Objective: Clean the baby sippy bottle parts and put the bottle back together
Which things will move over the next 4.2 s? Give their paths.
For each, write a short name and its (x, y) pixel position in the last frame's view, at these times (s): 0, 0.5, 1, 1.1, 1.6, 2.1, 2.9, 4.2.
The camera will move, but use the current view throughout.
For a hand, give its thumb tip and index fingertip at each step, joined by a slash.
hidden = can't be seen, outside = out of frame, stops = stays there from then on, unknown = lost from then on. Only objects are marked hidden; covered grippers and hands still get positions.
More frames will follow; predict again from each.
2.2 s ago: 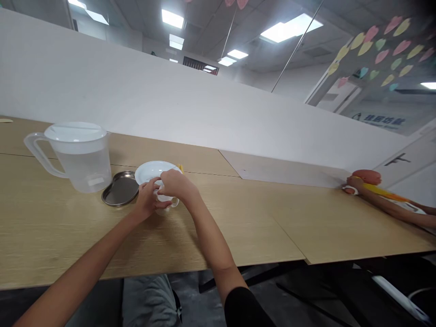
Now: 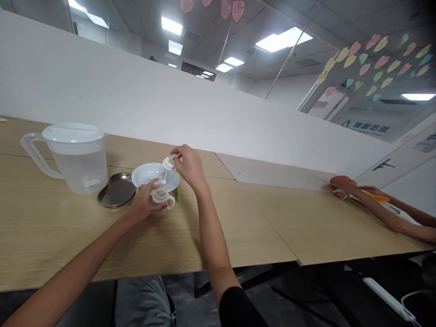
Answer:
white screw collar: (168, 164) (162, 175) (158, 177) (160, 175) (170, 169) (169, 169) (169, 169) (142, 182)
thin straw with white weight: (164, 176) (158, 184) (159, 180) (159, 179) (160, 176) (158, 176) (159, 177) hidden
clear silicone nipple: (171, 159) (165, 170) (161, 172) (163, 170) (175, 167) (174, 166) (174, 166) (147, 177)
left hand: (167, 203)/(160, 181) (146, 182)/(153, 184) (151, 187)/(158, 185) (150, 188)/(157, 186) (149, 187)/(156, 187) (147, 187)/(150, 182) (145, 184)/(146, 181) (149, 185)/(146, 174)
right hand: (178, 157)/(170, 155) (167, 166)/(164, 165) (162, 168)/(163, 169) (167, 165)/(167, 167) (177, 161)/(176, 164) (175, 162)/(175, 165) (175, 162)/(175, 165) (148, 180)/(148, 178)

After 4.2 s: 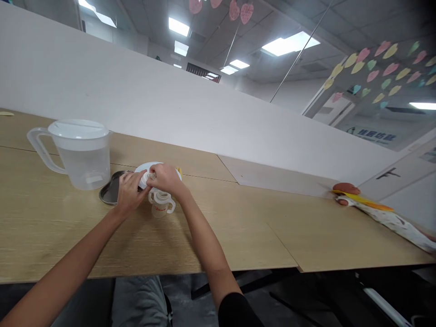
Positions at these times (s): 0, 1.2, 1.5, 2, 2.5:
white screw collar: (144, 180) (145, 178) (146, 179) (165, 173) (166, 180)
clear silicone nipple: (149, 175) (169, 174) hidden hidden hidden
right hand: (150, 179)/(150, 176) (172, 179)/(171, 174) (148, 175)/(150, 174) (171, 175)/(166, 169) (171, 182)/(167, 177)

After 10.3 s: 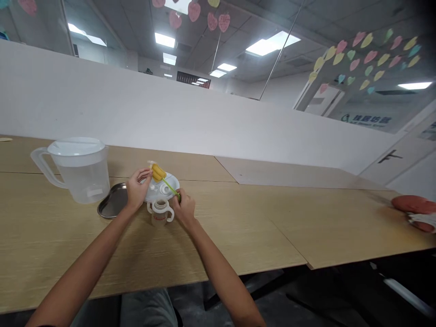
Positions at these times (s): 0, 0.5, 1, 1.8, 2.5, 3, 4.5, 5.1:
clear dome bottle cap: hidden hidden hidden hidden hidden (153, 188) (147, 185) (140, 180)
thin straw with white weight: (149, 171) (149, 174) (151, 174) (149, 177) (149, 177) (147, 176) (112, 198) (112, 198)
yellow sponge brush with green handle: (164, 179) (164, 181) (165, 181) (164, 181) (165, 180) (174, 172) (170, 178) (166, 181)
left hand: (152, 174)/(150, 170) (152, 174)/(151, 174) (152, 175)/(152, 174) (149, 175)/(149, 175) (150, 175)/(148, 175) (149, 175)/(147, 176) (151, 189)/(153, 191) (148, 180)/(142, 169)

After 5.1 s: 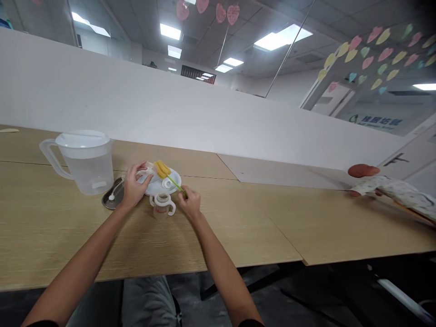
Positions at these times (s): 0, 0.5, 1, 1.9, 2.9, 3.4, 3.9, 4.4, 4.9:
clear dome bottle cap: (144, 174) (140, 170) (144, 173) (145, 174) (130, 183) stops
clear silicone nipple: (158, 180) (158, 180) (158, 180) (158, 180) (158, 180) (160, 177) (163, 176) (154, 164) (150, 174)
yellow sponge brush with green handle: (168, 175) (169, 174) (163, 181) (164, 181) (176, 176) (182, 170) (182, 168) (176, 170) (168, 180)
left hand: (151, 174)/(145, 163) (148, 172)/(138, 162) (140, 169)/(147, 172) (139, 168)/(142, 169) (130, 183)/(130, 173) (163, 178)/(162, 175) (163, 179)/(167, 179) (153, 165)/(151, 163) (150, 178)/(148, 172)
right hand: (181, 192)/(178, 191) (183, 192)/(180, 190) (180, 197)/(176, 194) (183, 195)/(179, 194) (188, 193)/(186, 191) (191, 189)/(188, 188) (191, 187)/(188, 187) (188, 188)/(184, 188) (185, 193)/(179, 194)

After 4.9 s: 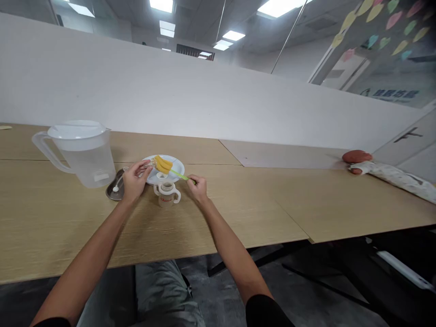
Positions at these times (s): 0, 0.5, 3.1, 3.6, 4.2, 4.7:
clear silicone nipple: (151, 163) (146, 166) (126, 181) stops
yellow sponge brush with green handle: (170, 169) (169, 169) hidden hidden (174, 142) (187, 158)
left hand: (151, 168)/(149, 162) (143, 165)/(143, 167) (132, 184)/(127, 183) (130, 182)/(127, 181) (132, 183)/(129, 179) (130, 183)/(130, 179)

